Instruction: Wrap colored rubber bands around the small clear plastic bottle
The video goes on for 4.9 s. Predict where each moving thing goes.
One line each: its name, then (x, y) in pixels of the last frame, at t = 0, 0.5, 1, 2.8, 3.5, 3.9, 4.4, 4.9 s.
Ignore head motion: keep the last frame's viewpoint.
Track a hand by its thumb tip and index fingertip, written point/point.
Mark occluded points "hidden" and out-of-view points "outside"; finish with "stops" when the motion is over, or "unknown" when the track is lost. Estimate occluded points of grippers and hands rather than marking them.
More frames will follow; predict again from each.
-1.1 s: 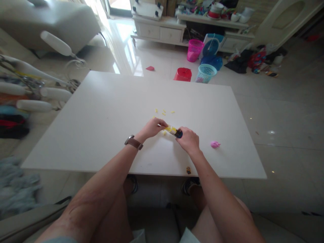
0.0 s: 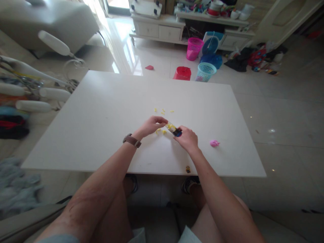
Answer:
small clear plastic bottle: (174, 130) (172, 130) (171, 128) (189, 125) (186, 125) (184, 126) (181, 128) (180, 131)
bunch of yellow rubber bands: (163, 111) (163, 111) (163, 111) hidden hidden (152, 125) (158, 125) (157, 129)
left hand: (167, 124)/(168, 124) (166, 123)/(162, 122) (167, 117)/(169, 118) (167, 118)/(169, 118) (158, 122)/(161, 122) (152, 130)/(155, 118) (159, 131)/(162, 121) (157, 129)/(158, 129)
right hand: (175, 137)/(176, 132) (174, 138)/(175, 132) (169, 137)/(172, 132) (186, 133)/(190, 128) (183, 133)/(186, 128) (181, 135)/(185, 130) (179, 137)/(183, 131) (180, 139)/(182, 133)

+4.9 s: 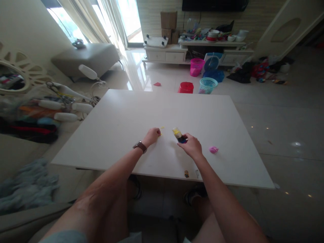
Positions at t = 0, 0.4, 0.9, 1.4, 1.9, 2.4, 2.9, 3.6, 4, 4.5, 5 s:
small clear plastic bottle: (179, 136) (173, 139) (167, 137) (166, 137) (167, 137) (170, 135) (174, 135) (178, 133) (181, 132) (184, 132) (183, 132)
bunch of yellow rubber bands: (159, 134) (159, 137) (160, 134) (160, 133) (163, 135) (166, 131) (170, 131) (175, 128) (177, 128) (180, 128) (180, 128)
left hand: (159, 134)/(160, 135) (160, 136)/(161, 136) (160, 133)/(159, 131) (159, 132)/(160, 130) (159, 133)/(160, 129) (157, 132)/(158, 130) (154, 142)/(157, 140) (159, 137)/(163, 138) (169, 133)/(171, 133) (169, 134)/(170, 135) (164, 128)/(166, 128)
right hand: (178, 143)/(181, 138) (177, 145)/(176, 141) (171, 142)/(170, 138) (169, 142)/(169, 139) (170, 142)/(170, 138) (172, 142)/(173, 137) (174, 142)/(176, 137) (177, 139)/(180, 134) (179, 140)/(182, 135) (182, 139)/(186, 134) (182, 140)/(185, 135)

